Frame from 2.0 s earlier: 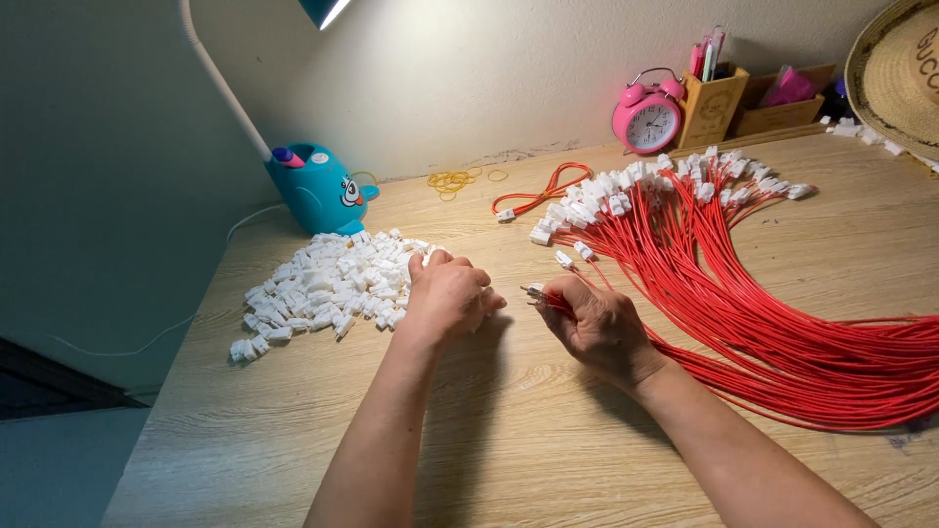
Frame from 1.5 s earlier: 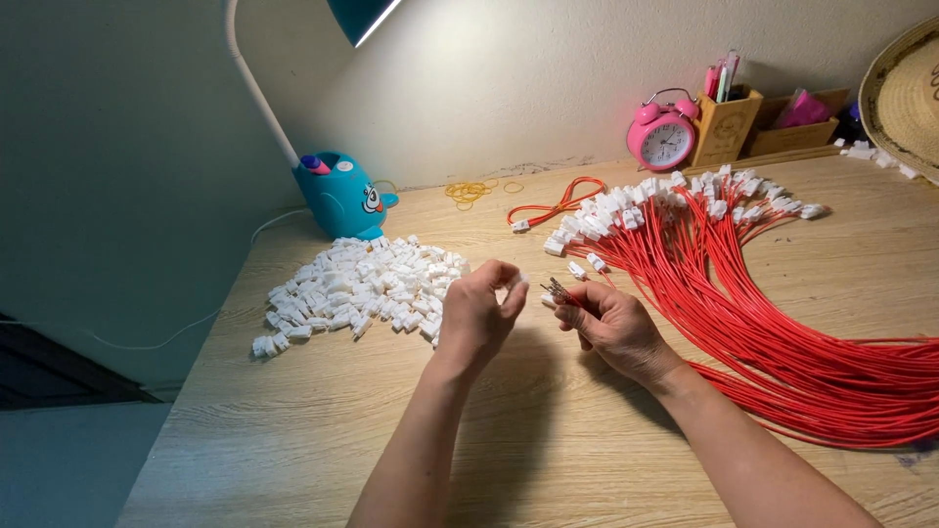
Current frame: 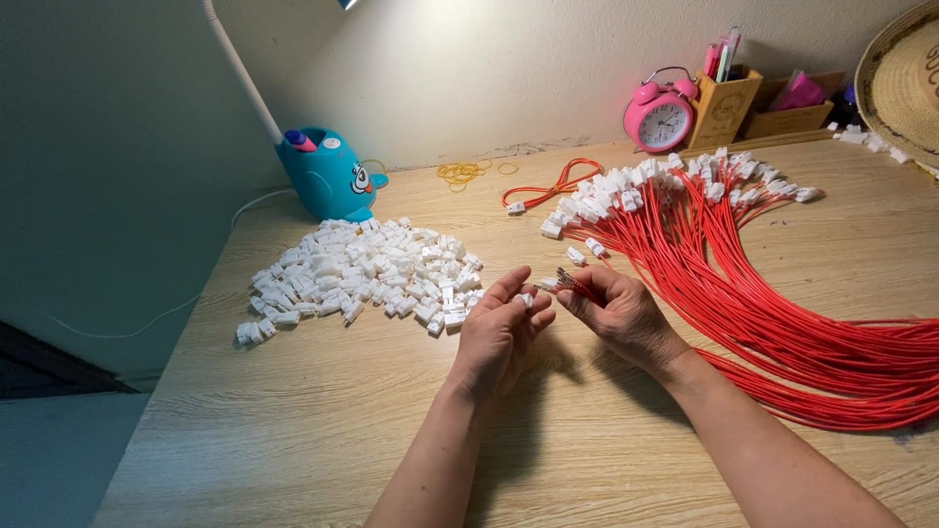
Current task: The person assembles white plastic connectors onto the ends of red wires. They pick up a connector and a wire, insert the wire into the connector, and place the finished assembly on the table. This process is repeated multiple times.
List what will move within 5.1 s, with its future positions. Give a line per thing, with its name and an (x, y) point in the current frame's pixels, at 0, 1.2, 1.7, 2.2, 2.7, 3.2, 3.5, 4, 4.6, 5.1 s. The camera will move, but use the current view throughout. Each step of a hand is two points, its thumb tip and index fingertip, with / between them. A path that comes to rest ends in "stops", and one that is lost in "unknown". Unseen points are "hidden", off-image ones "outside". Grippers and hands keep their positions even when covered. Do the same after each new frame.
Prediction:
right hand: (561, 294)/(562, 291) (563, 300)/(563, 298) (559, 309)/(564, 308) (559, 308)/(562, 305) (561, 311)/(562, 308) (559, 305)/(564, 304) (558, 302)/(566, 303) (559, 303)/(568, 306) (559, 306)/(563, 304) (568, 304)/(575, 308)

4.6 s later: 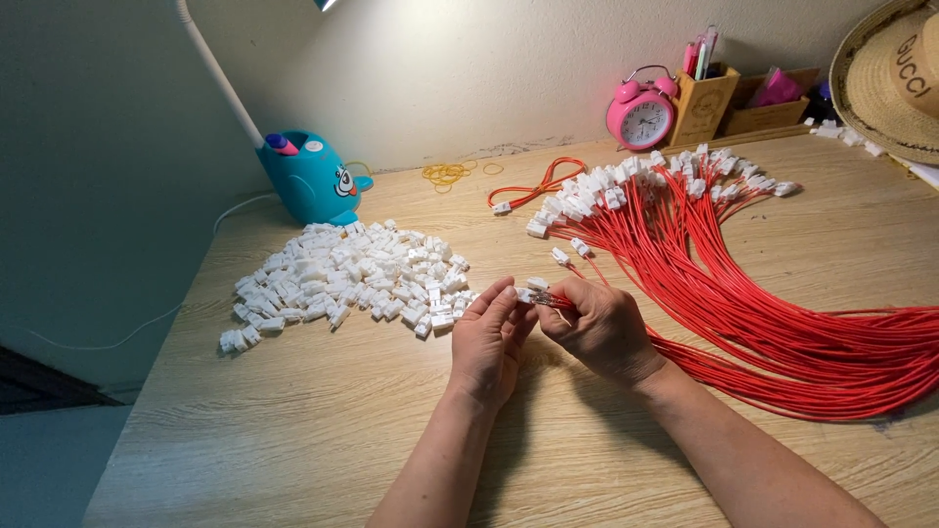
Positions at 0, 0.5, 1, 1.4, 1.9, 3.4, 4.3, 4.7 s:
small bunch of red wires: (559, 301) (571, 299) (568, 299) (570, 300) (566, 301) (566, 301) (574, 265) (546, 295)
left hand: (513, 288)/(510, 280) (504, 288)/(503, 282) (505, 287)/(505, 281) (508, 287)/(506, 283) (515, 287)/(511, 283) (523, 285)/(518, 281) (438, 255)/(442, 245) (468, 267)/(458, 264)
right hand: (545, 305)/(549, 303) (554, 303)/(561, 307) (549, 307)/(555, 308) (552, 304)/(557, 308) (548, 307)/(554, 309) (547, 306)/(550, 306) (569, 271)/(570, 262) (538, 298)/(537, 297)

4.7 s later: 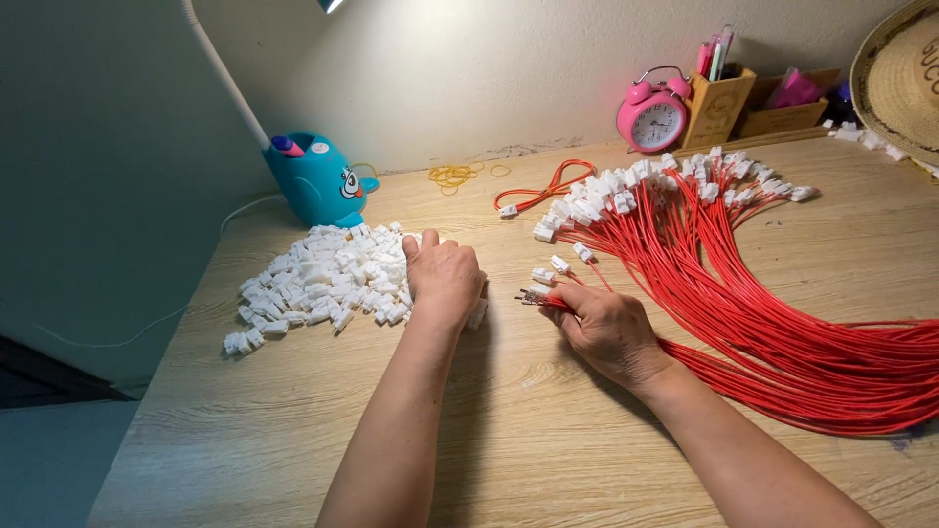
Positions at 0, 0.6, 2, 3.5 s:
small bunch of red wires: (553, 302) (570, 289) (575, 289) (575, 305)
white plastic connector: hidden (506, 265) hidden (525, 302)
left hand: (475, 270)/(465, 267) (508, 273)/(506, 266) (528, 289)/(532, 300) (513, 294)/(516, 286)
right hand: (545, 306)/(544, 304) (555, 291)/(555, 302) (562, 297)/(559, 296) (558, 314)/(560, 319)

